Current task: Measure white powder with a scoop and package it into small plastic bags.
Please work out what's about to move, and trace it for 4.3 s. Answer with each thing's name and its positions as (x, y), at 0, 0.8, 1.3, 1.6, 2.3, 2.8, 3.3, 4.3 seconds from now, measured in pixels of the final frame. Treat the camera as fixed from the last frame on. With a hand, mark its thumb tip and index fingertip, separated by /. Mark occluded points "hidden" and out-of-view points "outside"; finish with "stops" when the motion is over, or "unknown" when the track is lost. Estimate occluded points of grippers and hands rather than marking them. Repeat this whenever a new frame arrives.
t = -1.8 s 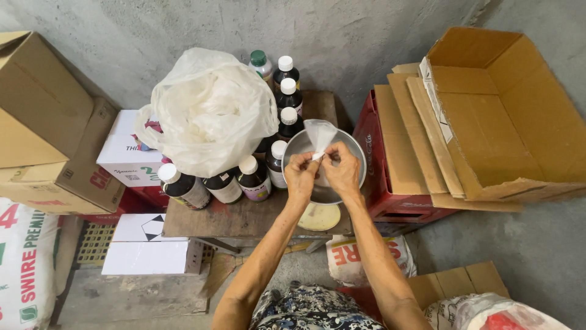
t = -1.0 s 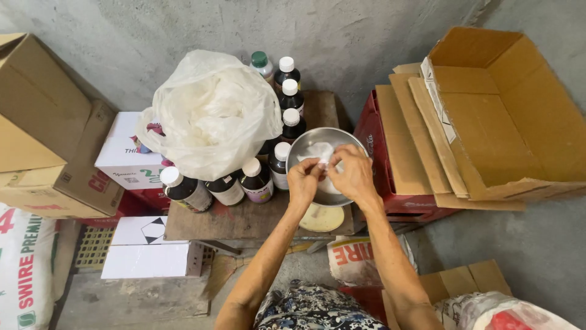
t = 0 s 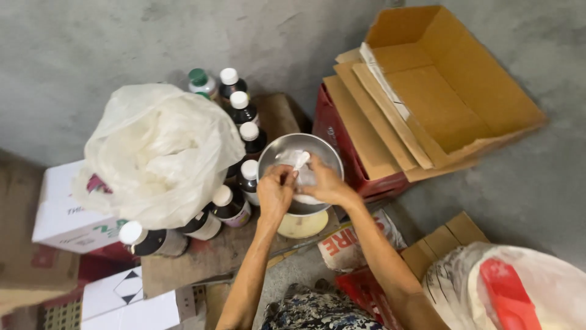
small knotted bag of white powder: (300, 178) (386, 116) (440, 110) (434, 120) stops
small open clear plastic bag: hidden hidden hidden hidden hidden hidden (219, 175) (256, 169)
left hand: (295, 173)/(292, 171) (373, 109)/(374, 108) (441, 82)/(422, 70) (437, 84)/(421, 69) (305, 169)/(297, 147) (232, 209)/(215, 190) (214, 222)/(203, 206) (193, 219)/(192, 215)
right hand: (298, 188)/(307, 154) (404, 102)/(396, 101) (451, 113)/(475, 112) (439, 115)/(471, 98) (324, 159)/(322, 146) (196, 177)/(186, 165) (198, 136)/(199, 140) (264, 148)/(263, 140)

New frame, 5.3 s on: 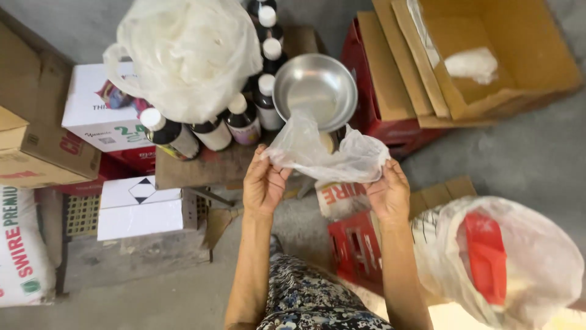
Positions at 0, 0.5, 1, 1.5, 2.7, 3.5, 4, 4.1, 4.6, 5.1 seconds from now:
small open clear plastic bag: (325, 154) (331, 209) (339, 219) (353, 233) (345, 220) (369, 196) (390, 208) (397, 205) (417, 207) (438, 210)
red plastic scoop: (486, 257) (486, 257) (486, 257) (486, 257) (486, 257) (486, 257) (472, 271) (465, 269) (455, 281) (461, 294)
left hand: (266, 158)/(264, 149) (331, 228)/(333, 226) (329, 217)/(328, 215) (338, 231)/(339, 218) (319, 191)/(322, 200) (350, 196)/(350, 199) (391, 195)/(399, 185) (396, 201)/(406, 192) (444, 232)/(440, 215) (466, 234)/(464, 221)
right hand: (388, 164)/(386, 159) (351, 203)/(350, 204) (362, 216)/(360, 215) (364, 207)/(362, 205) (370, 216)/(364, 216) (387, 212)/(397, 202) (477, 276)/(492, 270) (482, 293)/(505, 291) (491, 299)/(503, 306) (492, 313)/(500, 314)

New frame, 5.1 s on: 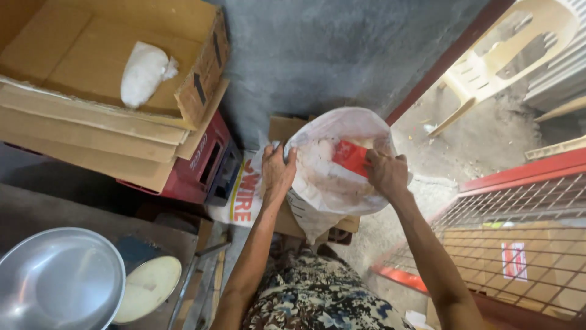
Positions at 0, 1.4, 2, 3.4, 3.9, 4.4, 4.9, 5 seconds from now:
small open clear plastic bag: (266, 161) (261, 178) hidden (261, 158) (261, 170) (225, 177) (45, 252) (9, 278)
red plastic scoop: (353, 158) (313, 169) (325, 160) (327, 165) (331, 183) (263, 198) (63, 280) (7, 307)
left hand: (295, 152)/(285, 143) (296, 162)/(291, 153) (295, 158)/(291, 151) (283, 153)/(264, 137) (246, 143)/(243, 142) (225, 189)/(225, 185) (81, 269)/(63, 265) (41, 294)/(22, 291)
right hand: (365, 167)/(368, 161) (324, 177)/(329, 172) (335, 169)/(343, 165) (341, 174)/(349, 173) (352, 190)/(360, 190) (292, 191)/(297, 190) (162, 211)/(169, 203) (132, 219)/(138, 209)

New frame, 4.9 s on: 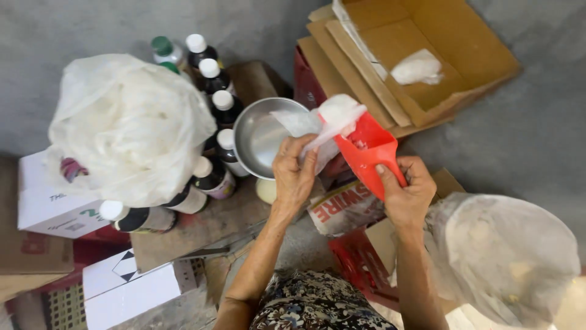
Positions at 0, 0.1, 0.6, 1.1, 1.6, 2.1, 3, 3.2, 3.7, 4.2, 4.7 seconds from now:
small open clear plastic bag: (316, 124) (295, 119) (278, 134) (278, 144) (274, 145) (279, 147) (280, 132) stops
red plastic scoop: (368, 150) (350, 136) (310, 144) (297, 133) (281, 141) (297, 138) (524, 228) (525, 264) (497, 267) (485, 258) (476, 243)
left hand: (317, 150)/(315, 139) (294, 141)/(291, 131) (275, 141)/(271, 133) (259, 136)/(260, 132) (255, 131)/(258, 127) (261, 136)/(260, 129) (366, 166)/(372, 159) (398, 202)/(402, 195) (422, 219)/(417, 215) (428, 206)/(424, 214) (431, 208)/(426, 217)
right hand: (382, 166)/(391, 166) (367, 153)/(376, 152) (323, 150)/(332, 140) (305, 134)/(302, 122) (295, 137)/(287, 134) (317, 135)/(310, 132) (549, 256)/(564, 263) (546, 282)/(563, 279) (512, 279)/(522, 275) (495, 270)/(506, 267) (486, 251)/(494, 250)

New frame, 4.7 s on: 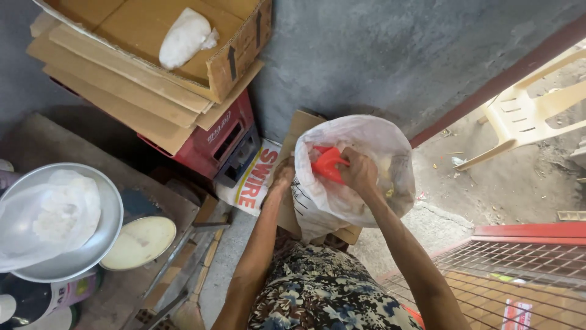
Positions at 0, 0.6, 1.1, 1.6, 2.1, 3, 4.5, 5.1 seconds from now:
small open clear plastic bag: (53, 216) (53, 216) (53, 216) (53, 216) (58, 214) (62, 220) (21, 219) (21, 219)
red plastic scoop: (329, 163) (348, 169) (349, 154) (262, 163) (92, 197) (23, 230) (330, 160) (314, 152)
left hand: (292, 151)/(297, 158) (290, 150)/(285, 143) (299, 184)/(294, 167) (162, 222)/(149, 214) (31, 226)/(16, 229) (11, 225)/(16, 218) (279, 163)/(266, 152) (289, 160)/(281, 147)
right hand: (338, 165)/(343, 160) (365, 180)/(373, 177) (367, 164)/(376, 161) (288, 164)/(293, 154) (111, 190)/(108, 168) (51, 211)/(31, 212) (344, 162)/(349, 154) (324, 158)/(325, 150)

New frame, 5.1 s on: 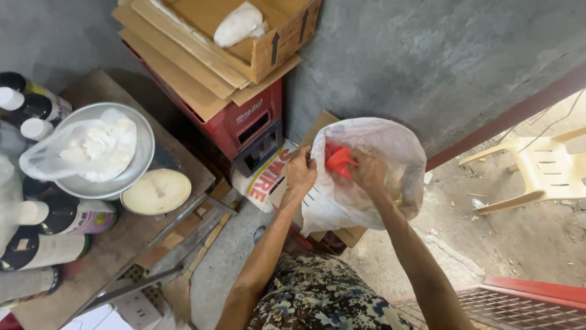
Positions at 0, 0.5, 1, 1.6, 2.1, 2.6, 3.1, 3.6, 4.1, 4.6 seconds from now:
small open clear plastic bag: (88, 148) (88, 148) (88, 148) (89, 150) (100, 150) (103, 152) (67, 151) stops
red plastic scoop: (339, 159) (362, 166) (274, 151) (132, 139) (110, 125) (92, 130) (195, 114) (354, 143) (330, 152) (330, 152)
left hand: (313, 161)/(308, 147) (309, 160)/(304, 148) (208, 162)/(202, 151) (68, 155)/(49, 158) (70, 145)/(76, 143) (70, 149)/(71, 144) (53, 152)/(21, 148) (290, 147)/(293, 138) (352, 139)/(363, 133) (366, 159)/(360, 128)
right hand: (346, 168)/(349, 160) (378, 174)/(387, 171) (300, 152)/(306, 145) (149, 133)/(151, 120) (120, 123)/(111, 108) (110, 126)/(100, 115) (229, 118)/(236, 112) (370, 151)/(381, 150) (371, 130)/(379, 114) (382, 122)/(376, 112)

